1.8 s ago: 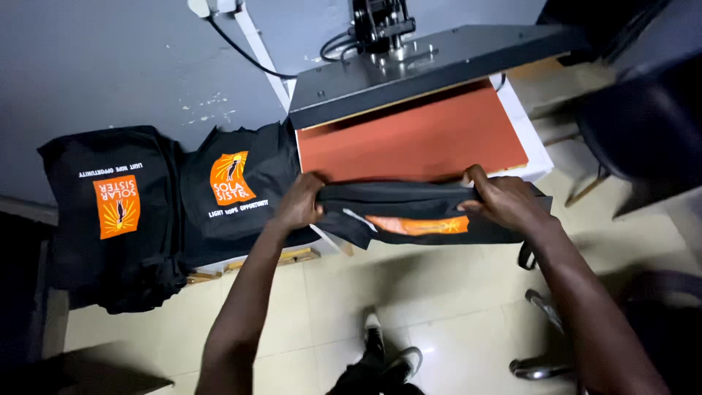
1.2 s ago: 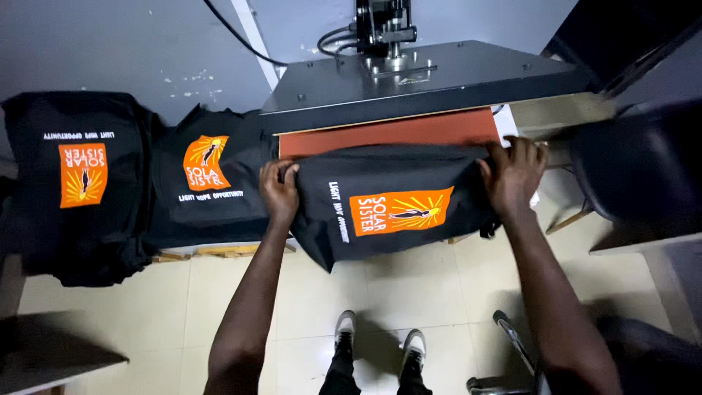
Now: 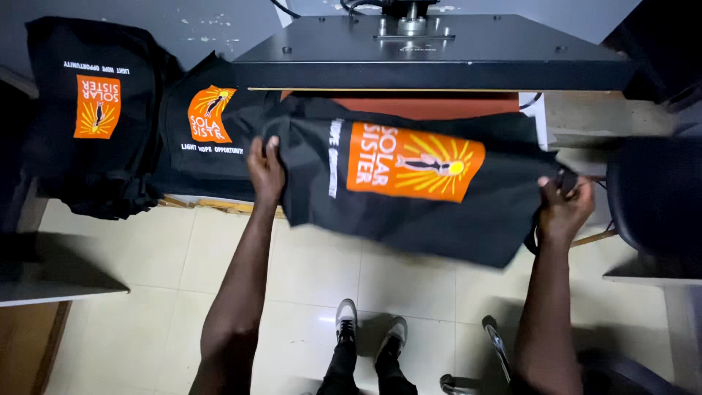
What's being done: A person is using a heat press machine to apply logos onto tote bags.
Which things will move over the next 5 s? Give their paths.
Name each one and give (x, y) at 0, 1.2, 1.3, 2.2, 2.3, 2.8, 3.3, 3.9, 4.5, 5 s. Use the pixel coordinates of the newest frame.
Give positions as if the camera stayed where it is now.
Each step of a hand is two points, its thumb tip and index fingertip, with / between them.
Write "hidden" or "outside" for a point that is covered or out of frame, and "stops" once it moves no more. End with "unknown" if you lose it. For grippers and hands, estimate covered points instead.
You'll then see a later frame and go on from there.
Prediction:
black tote bag with orange logo: (415, 176) (419, 178) (412, 176) (401, 165) (395, 159) (419, 174) (421, 163) (415, 153) (415, 146) (425, 148)
left hand: (272, 141)/(274, 151) (302, 123)/(302, 109) (284, 122)/(281, 109) (275, 127)/(269, 127) (273, 132)/(264, 127) (295, 193)/(284, 196) (298, 161)/(285, 151) (292, 161)/(283, 161) (299, 171)/(285, 167) (328, 172)/(313, 150)
right hand: (540, 183)/(567, 192) (511, 204)/(518, 210) (512, 186)/(521, 186) (524, 138)/(519, 139) (508, 130)/(506, 139) (505, 186)/(527, 196) (517, 186)/(534, 169) (524, 165)/(545, 157) (537, 172)/(551, 175) (481, 176)/(500, 158)

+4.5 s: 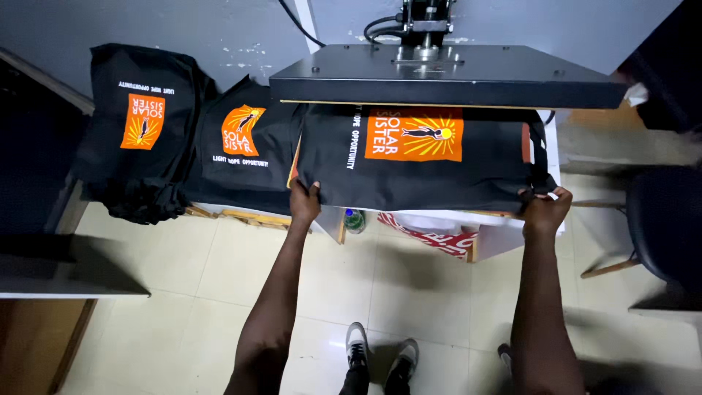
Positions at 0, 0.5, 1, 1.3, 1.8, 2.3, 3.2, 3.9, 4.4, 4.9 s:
black tote bag with orange logo: (417, 151) (422, 151) (422, 156) (421, 156) (403, 205) stops
black heat press lid with lever handle: (439, 75) (439, 75) (439, 75) (439, 75) (439, 75) (439, 75) (416, 119) (413, 131) (408, 138) (408, 135)
left hand: (316, 180)/(303, 176) (342, 180)/(329, 159) (348, 189)/(341, 169) (351, 198)/(353, 178) (414, 210)/(403, 216) outside outside (414, 159)/(400, 160) (402, 172)/(393, 181) (401, 172)/(398, 169)
right hand: (539, 186)/(553, 190) (483, 187)/(502, 172) (471, 198)/(490, 180) (469, 203)/(484, 184) (435, 203)/(432, 199) outside outside (393, 153)/(410, 155) (404, 170)/(402, 171) (399, 177)/(403, 175)

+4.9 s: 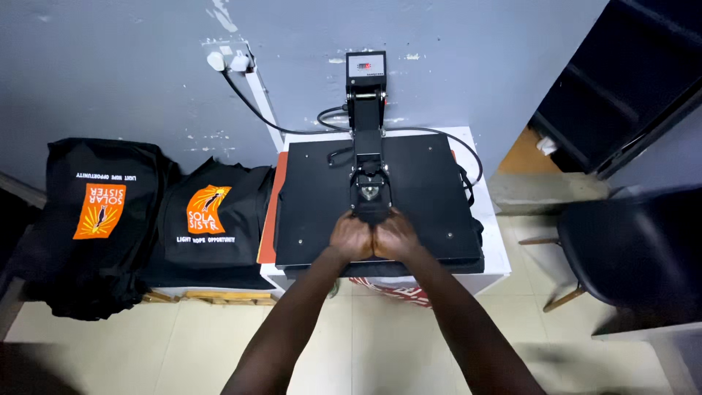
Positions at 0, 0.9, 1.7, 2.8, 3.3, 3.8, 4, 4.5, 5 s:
left hand: (374, 235)/(371, 233) (371, 239)/(364, 235) (371, 240)/(363, 237) (371, 238)/(365, 237) (373, 239)/(366, 235) (363, 215)/(357, 191) (365, 211)/(344, 190) (368, 162)/(361, 188) (366, 160)/(361, 165)
right hand: (372, 240)/(375, 238) (365, 236)/(368, 229) (369, 235)/(374, 238) (369, 235)/(376, 236) (370, 235)/(373, 235) (364, 210)/(361, 196) (368, 203)/(382, 178) (371, 162)/(380, 187) (361, 167)/(372, 176)

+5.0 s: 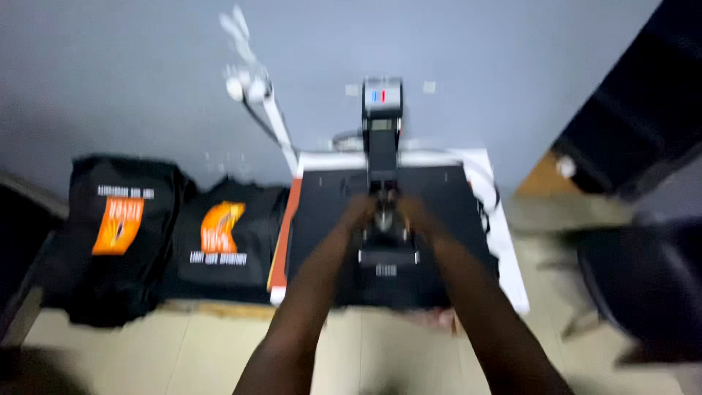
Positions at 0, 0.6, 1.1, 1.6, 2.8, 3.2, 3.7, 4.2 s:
black tote bag with orange logo: (391, 312) (391, 312) (391, 312) (391, 312) (391, 312) (389, 258) (390, 304) (383, 280)
black heat press lid with lever handle: (384, 233) (379, 231) (377, 214) (383, 200) (386, 185) stops
left hand: (380, 196)/(374, 198) (380, 192)/(384, 197) (365, 20)/(369, 28) outside (389, 284)/(388, 287) (395, 305)/(386, 276) (359, 330)/(360, 306) (335, 318)/(302, 313)
right hand: (374, 205)/(386, 213) (360, 231)/(381, 231) (388, 50)/(380, 33) (389, 1)/outside (396, 298)/(396, 302) (401, 310)/(392, 290) (354, 376)/(356, 370) (407, 293)/(413, 273)

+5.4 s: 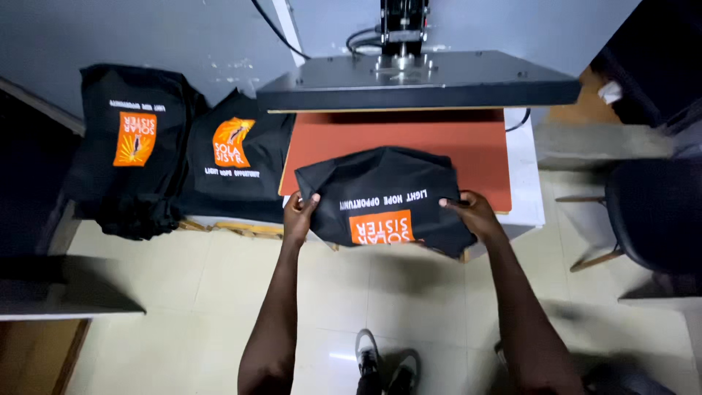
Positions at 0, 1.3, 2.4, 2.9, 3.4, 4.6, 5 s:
black tote bag with orange logo: (382, 208) (208, 215) (53, 155) (108, 133) (130, 130) (135, 134) (135, 134)
left hand: (315, 195)/(312, 194) (116, 217)/(112, 211) outside (48, 77)/(56, 87) (102, 100)/(92, 76) (193, 132)/(195, 115) (212, 129)/(207, 124)
right hand: (444, 202)/(446, 197) (263, 163)/(256, 154) (102, 112)/(106, 118) (153, 82)/(155, 86) (149, 102)/(156, 81) (228, 136)/(237, 124) (260, 130)/(279, 122)

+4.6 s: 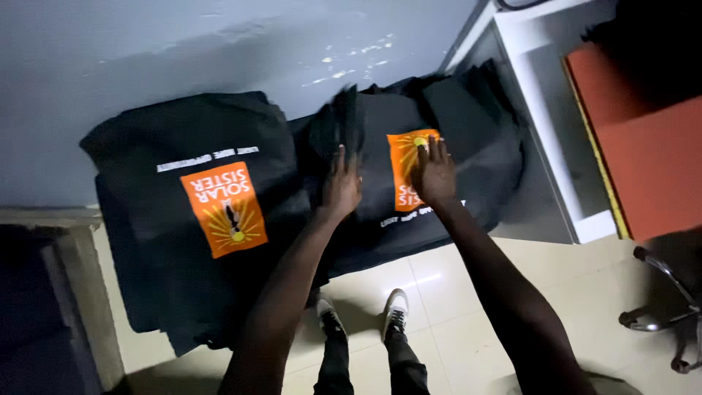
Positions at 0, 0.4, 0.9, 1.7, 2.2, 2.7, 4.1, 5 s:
black tote bag with orange logo: (415, 170) (419, 173) (417, 175) (477, 281) (650, 304) outside outside outside
left hand: (358, 180)/(352, 153) (366, 162)/(349, 157) (339, 164)/(336, 160) (475, 246)/(495, 220) (611, 236)/(632, 220) (689, 232)/outside outside outside
right hand: (414, 168)/(420, 145) (457, 142)/(485, 122) (505, 153)/(501, 157) (572, 270)/(577, 263) outside outside outside outside

